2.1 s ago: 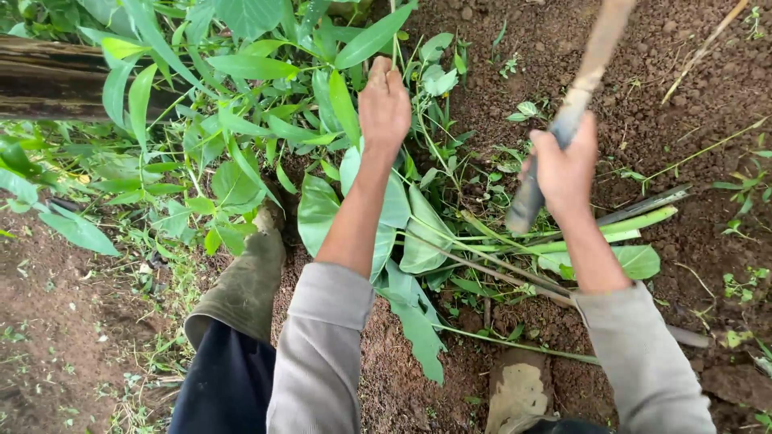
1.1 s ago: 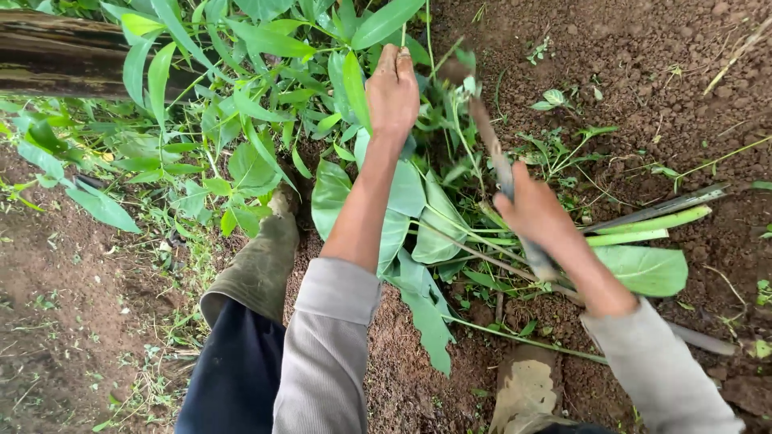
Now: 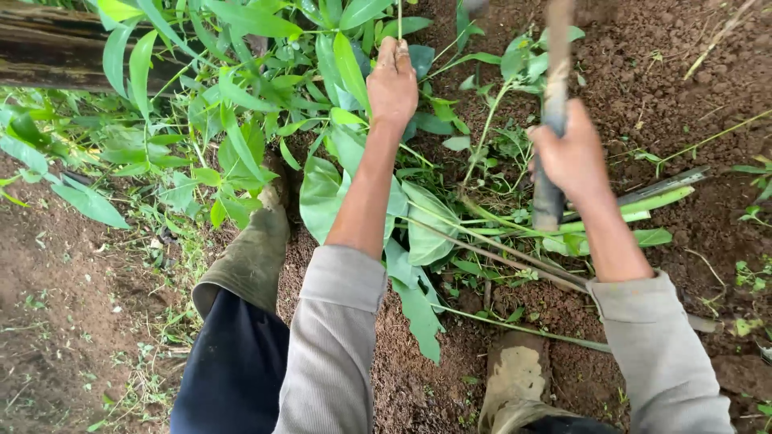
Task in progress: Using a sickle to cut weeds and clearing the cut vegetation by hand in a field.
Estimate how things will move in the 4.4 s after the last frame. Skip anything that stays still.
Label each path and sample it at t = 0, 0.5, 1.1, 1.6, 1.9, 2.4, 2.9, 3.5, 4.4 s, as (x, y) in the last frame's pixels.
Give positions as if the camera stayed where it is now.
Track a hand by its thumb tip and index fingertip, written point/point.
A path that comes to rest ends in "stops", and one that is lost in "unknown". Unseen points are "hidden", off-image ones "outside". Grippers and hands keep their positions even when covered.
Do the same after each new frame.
rusty sickle with grey handle: (556, 82) (476, 230) (575, 127) outside (491, 104) (531, 121) (497, 148) (463, 117) (422, 54)
thin pale weed stem: (399, 24) (405, 25) (404, 19) (410, 10) (442, 65) (475, 153) hidden hidden hidden
bunch of long-stemmed grassy weeds: hidden hidden hidden hidden hidden hidden (423, 79) (407, 72) (367, 98)
left hand: (401, 52)/(408, 58) (407, 49)/(416, 61) (409, 52)/(418, 64) (416, 45)/(428, 48) (440, 104)/(435, 121) (455, 185)/(439, 148) (434, 72)/(388, 11) (385, 78)/(376, 62) (362, 112)/(366, 108)
right hand: (532, 140)/(540, 127) (498, 283)/(502, 273) (562, 187)/(573, 176) (518, 33)/(534, 12) (488, 158)/(498, 144) (525, 178)/(548, 152) (500, 202)/(512, 186) (474, 182)/(488, 163) (424, 110)/(430, 92)

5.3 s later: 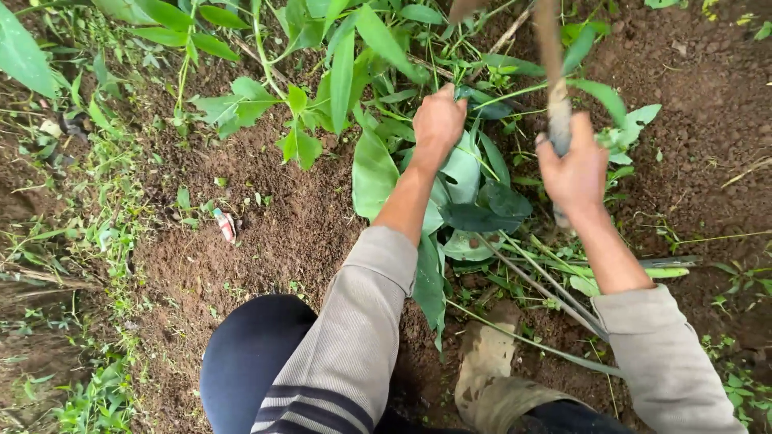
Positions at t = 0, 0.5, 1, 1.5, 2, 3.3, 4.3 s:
rusty sickle with grey handle: (556, 84) (555, 120) (510, 113) (500, 106) (506, 118) (591, 188) (589, 78)
bunch of long-stemmed grassy weeds: (470, 92) (471, 94) (465, 95) (455, 94) (438, 88) (479, 91) (463, 92)
left hand: (465, 105)/(455, 96) (463, 107)/(456, 104) (460, 105)/(455, 109) (460, 104)/(456, 107) (436, 100)/(430, 95) (493, 108)/(446, 87) (468, 112)/(459, 117)
right hand: (544, 138)/(557, 132) (545, 168)/(555, 158) (496, 171)/(511, 152) (491, 161)/(507, 148) (493, 180)/(518, 156) (558, 234)/(574, 233) (560, 138)/(570, 119)

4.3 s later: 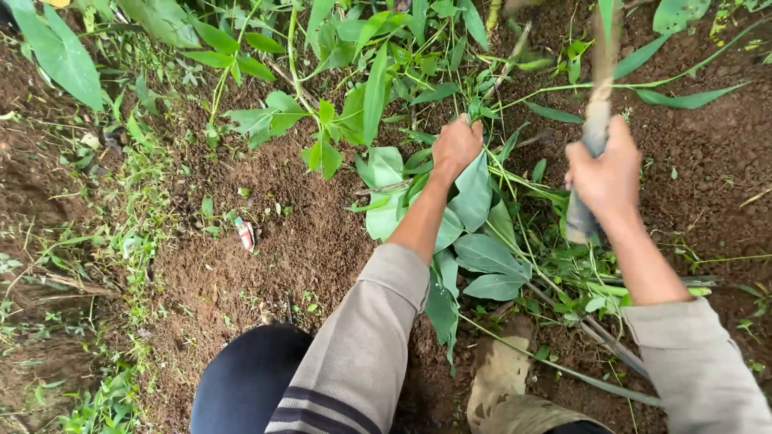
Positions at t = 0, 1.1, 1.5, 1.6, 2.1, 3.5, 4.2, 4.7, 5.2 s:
rusty sickle with grey handle: (601, 92) (567, 118) (545, 183) (560, 201) (544, 149) (640, 187) (649, 213) (575, 203) (682, 258)
bunch of long-stemmed grassy weeds: (478, 108) (470, 118) (466, 119) (466, 131) (476, 154) (493, 191) (500, 188) (496, 183) (516, 210)
left hand: (482, 127)/(473, 133) (469, 142)/(466, 145) (461, 145)/(458, 137) (456, 152)/(450, 152) (465, 171)/(457, 168) (481, 198)/(483, 165) (490, 207)/(484, 166) (477, 172)/(479, 155) (601, 37)/(532, 49)
right hand: (573, 149)/(583, 131) (551, 177)/(562, 162) (538, 224)/(551, 213) (561, 243)/(566, 235) (547, 206)/(551, 192) (608, 244)/(610, 234) (630, 263)/(644, 261) (562, 244)/(568, 233) (643, 296)/(659, 301)

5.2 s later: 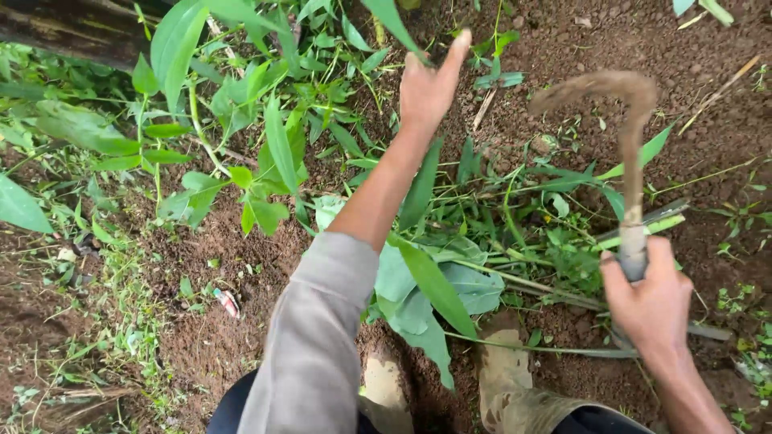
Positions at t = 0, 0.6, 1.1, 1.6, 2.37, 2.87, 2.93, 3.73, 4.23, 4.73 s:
rusty sickle with grey handle: (633, 211) (635, 119) (521, 118) (513, 68) (478, 149) (569, 242) (577, 243) (675, 309) (600, 218) (376, 3)
small green weed sprig: (495, 43) (497, 17) (500, 2) (461, 23) (414, 158) hidden hidden hidden hidden hidden
clump of weeds with long pointed leaves: (296, 90) (296, 90) (296, 90) (296, 90) (296, 90) (296, 90) (296, 90) (275, 99) (263, 104) (267, 116)
trailing weed with serrated leaves: (235, 178) (235, 178) (235, 178) (235, 178) (235, 178) (235, 178) (235, 178) (235, 178) (233, 195) (238, 192)
left hand: (466, 35)/(423, 55) (487, 54)/(489, 61) (478, 34)/(483, 56) (447, 45)/(453, 66) (430, 165)/(421, 156) (439, 152)/(427, 140) (452, 146)/(448, 125) unknown
right hand: (608, 259)/(626, 260) (596, 168)/(611, 165) (504, 159)/(504, 157) (497, 117)/(502, 112) (475, 199)/(491, 177) (570, 298)/(584, 292) (574, 298)/(591, 291) (654, 361)/(686, 362) (578, 283)/(597, 279) (373, 60)/(380, 46)

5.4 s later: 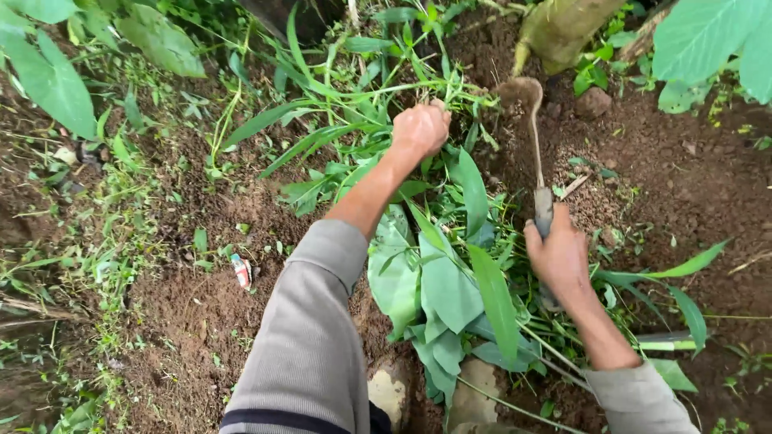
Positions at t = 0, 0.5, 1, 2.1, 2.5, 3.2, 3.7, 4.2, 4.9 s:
rusty sickle with grey handle: (540, 181) (527, 105) (513, 189) (555, 185) (497, 114) (536, 283) (620, 271) (625, 291) (711, 393)
clump of weeds with long pointed leaves: (386, 127) (381, 128) (364, 143) (353, 155) (354, 157) (369, 189) (389, 173) (394, 188) (465, 188)
trailing weed with serrated leaves: (338, 181) (332, 180) (319, 180) (317, 187) hidden hidden hidden hidden hidden
left hand: (452, 115)/(436, 117) (448, 109)/(434, 114) (429, 138)/(415, 141) (417, 149)/(400, 153) (411, 158)/(398, 161) (423, 219)/(401, 219) (421, 190)/(422, 179) (529, 249)/(558, 155) (548, 207)/(536, 194)
right hand: (527, 231)/(544, 222) (503, 149)/(514, 139) (508, 233)/(517, 221) (544, 238)/(554, 234) (497, 170)/(498, 160) (543, 329)/(548, 314) (574, 309)/(583, 303) (589, 328)/(599, 329) (658, 407)/(673, 406)

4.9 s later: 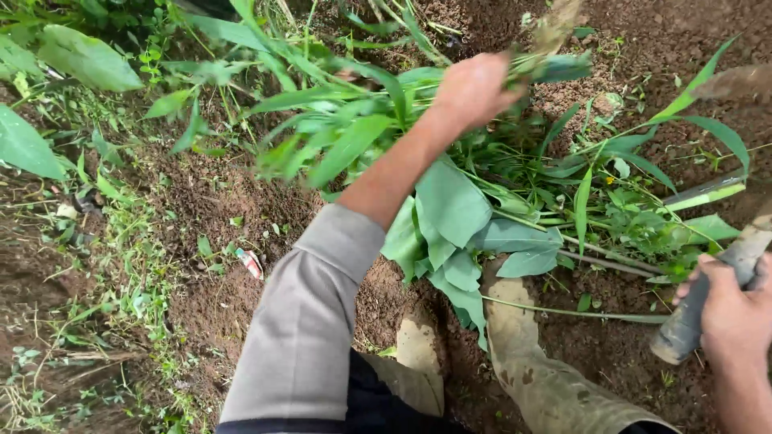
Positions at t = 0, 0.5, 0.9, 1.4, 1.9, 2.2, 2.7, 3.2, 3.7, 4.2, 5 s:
rusty sickle with grey handle: (760, 227) outside (695, 170) (618, 244) (588, 122) (570, 50) (484, 86) (454, 89) (433, 90) outside outside
clump of weeds with long pointed leaves: (428, 99) (526, 170) (523, 153) (504, 180) stops
trailing weed with serrated leaves: hidden (310, 98) (302, 103) (302, 103) (330, 123) (320, 112) (286, 83) (300, 87) (363, 124) (398, 97) (362, 133)
left hand: (523, 87)/(507, 79) (619, 241)/(625, 198) (593, 128)/(591, 110) (521, 100)/(499, 41) (505, 169)/(478, 165) (473, 131)/(463, 131) (335, 18)/(335, 22) (306, 15)/outside (358, 9)/outside (326, 25)/(316, 10) (312, 69)/(312, 64)
right hand: (703, 261)/(720, 255) outside (656, 226)/(665, 216) (625, 297)/(639, 292) unknown

